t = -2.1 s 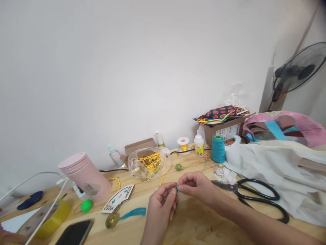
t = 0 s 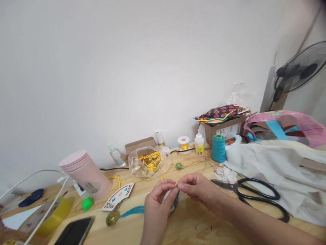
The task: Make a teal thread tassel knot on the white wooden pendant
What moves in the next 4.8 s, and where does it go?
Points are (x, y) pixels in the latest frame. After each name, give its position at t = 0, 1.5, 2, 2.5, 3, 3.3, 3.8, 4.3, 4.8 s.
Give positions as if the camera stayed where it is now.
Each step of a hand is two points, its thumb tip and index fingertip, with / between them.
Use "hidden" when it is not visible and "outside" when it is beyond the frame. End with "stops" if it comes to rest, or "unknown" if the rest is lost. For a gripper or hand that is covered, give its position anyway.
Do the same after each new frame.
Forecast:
teal thread tassel: (176, 197) (179, 200) (180, 187) (180, 185) (179, 187) (176, 201) (177, 199) (177, 192) (176, 190)
left hand: (177, 189)/(176, 189) (179, 189)/(173, 185) (182, 194)/(180, 193) (178, 190)/(179, 191) (177, 195)/(180, 197) (180, 201)/(185, 201) (177, 192)/(173, 187) (174, 188)/(169, 181) (174, 189)/(167, 180)
right hand: (177, 185)/(179, 191) (176, 187)/(178, 192) (182, 177)/(192, 185) (181, 177)/(190, 186) (178, 179)/(182, 188) (176, 183)/(183, 194) (176, 183)/(179, 193) (177, 181)/(180, 191) (175, 185)/(177, 192)

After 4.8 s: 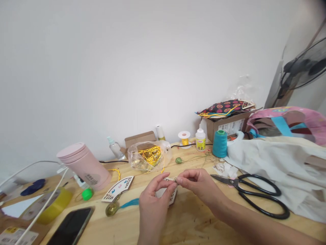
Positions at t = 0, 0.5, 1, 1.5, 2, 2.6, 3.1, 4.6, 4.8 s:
teal thread tassel: (176, 184) (177, 188) (177, 189) (177, 193) (177, 187) (177, 186) (177, 184) (174, 190) (175, 190)
left hand: (174, 183)/(167, 174) (174, 183)/(169, 176) (176, 184)/(169, 177) (175, 184)/(172, 178) (176, 183)/(171, 174) (175, 185)/(172, 175) (172, 179)/(172, 172) (175, 178)/(176, 195) (176, 180)/(180, 189)
right hand: (175, 179)/(177, 186) (175, 180)/(177, 187) (177, 180)/(177, 187) (178, 183)/(176, 186) (177, 178)/(178, 187) (177, 182)/(178, 187) (178, 175)/(185, 186) (177, 178)/(178, 184) (178, 178)/(178, 184)

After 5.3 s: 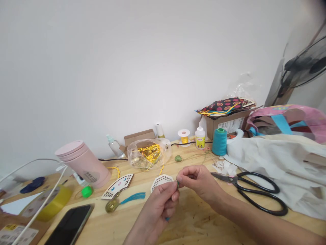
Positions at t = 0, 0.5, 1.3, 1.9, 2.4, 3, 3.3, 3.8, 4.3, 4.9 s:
teal thread tassel: (176, 189) (175, 189) (174, 189) (176, 185) (170, 178) (171, 177) (172, 177) (165, 185) (166, 186) (167, 187)
left hand: (177, 182)/(175, 195) (177, 182)/(174, 197) (178, 181)/(176, 199) (180, 178)/(177, 197) (173, 175)/(173, 187) (172, 174)/(177, 182) (175, 175)/(180, 180) (174, 176)/(177, 182) (175, 178)/(180, 182) (177, 180)/(178, 190)
right hand: (176, 178)/(178, 184) (175, 180)/(177, 185) (176, 180)/(177, 184) (178, 178)/(178, 183) (177, 174)/(176, 180) (176, 182)/(176, 191) (178, 185)/(179, 192) (179, 180)/(181, 185) (179, 180)/(178, 182) (179, 179)/(175, 172)

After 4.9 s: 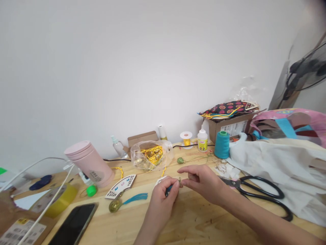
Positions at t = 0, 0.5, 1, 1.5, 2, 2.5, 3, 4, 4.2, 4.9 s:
teal thread tassel: (169, 189) (170, 189) (175, 186) (176, 183) (174, 190) (175, 188) (176, 191) (178, 198) stops
left hand: (179, 181)/(181, 192) (179, 182)/(181, 192) (184, 188)/(183, 177) (180, 185)/(185, 182) (180, 185)/(182, 197) (179, 186)/(182, 196) (187, 195)/(190, 207) (183, 188)/(188, 198) (184, 187)/(188, 197) (185, 190)/(187, 203)
right hand: (182, 181)/(177, 173) (183, 181)/(181, 186) (184, 181)/(179, 186) (182, 180)/(181, 185) (187, 178)/(186, 182) (183, 178)/(184, 183) (183, 184)/(183, 188) (187, 187)/(185, 190) (185, 186)/(186, 189) (186, 178)/(185, 183)

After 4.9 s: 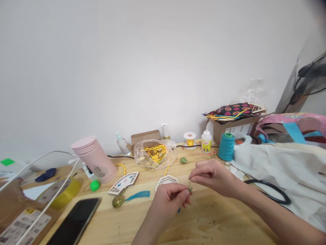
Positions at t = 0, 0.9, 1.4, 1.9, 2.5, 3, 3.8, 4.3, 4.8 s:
teal thread tassel: (183, 199) (176, 197) (178, 194) (183, 186) (177, 184) (180, 194) (176, 181) (173, 188) (179, 187)
left hand: (190, 190)/(191, 203) (186, 188)/(189, 197) (186, 188)/(189, 196) (183, 186)/(187, 183) (180, 185)/(183, 183) (183, 182)/(189, 189) (179, 177)/(180, 179) (181, 181)/(183, 182) (184, 184)/(187, 186)
right hand: (191, 178)/(189, 182) (190, 185)/(191, 189) (187, 179)/(188, 183) (189, 179)/(188, 183) (184, 180)/(184, 182) (186, 178)/(185, 185) (186, 180)/(186, 189) (188, 184)/(188, 188) (187, 178)/(186, 183)

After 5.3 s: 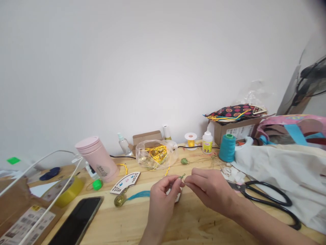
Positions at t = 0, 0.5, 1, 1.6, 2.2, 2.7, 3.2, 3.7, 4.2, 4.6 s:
teal thread tassel: (177, 182) (179, 184) (178, 192) (179, 182) (180, 183) (182, 183) (175, 187) (180, 184) (179, 184) (176, 178)
left hand: (181, 179)/(183, 181) (184, 183)/(186, 181) (187, 185)/(191, 190) (181, 180)/(184, 182) (183, 181)/(186, 183) (183, 181)/(186, 184) (183, 183)/(187, 181) (185, 182)/(187, 184) (186, 182)/(186, 184) (178, 176)/(179, 180)

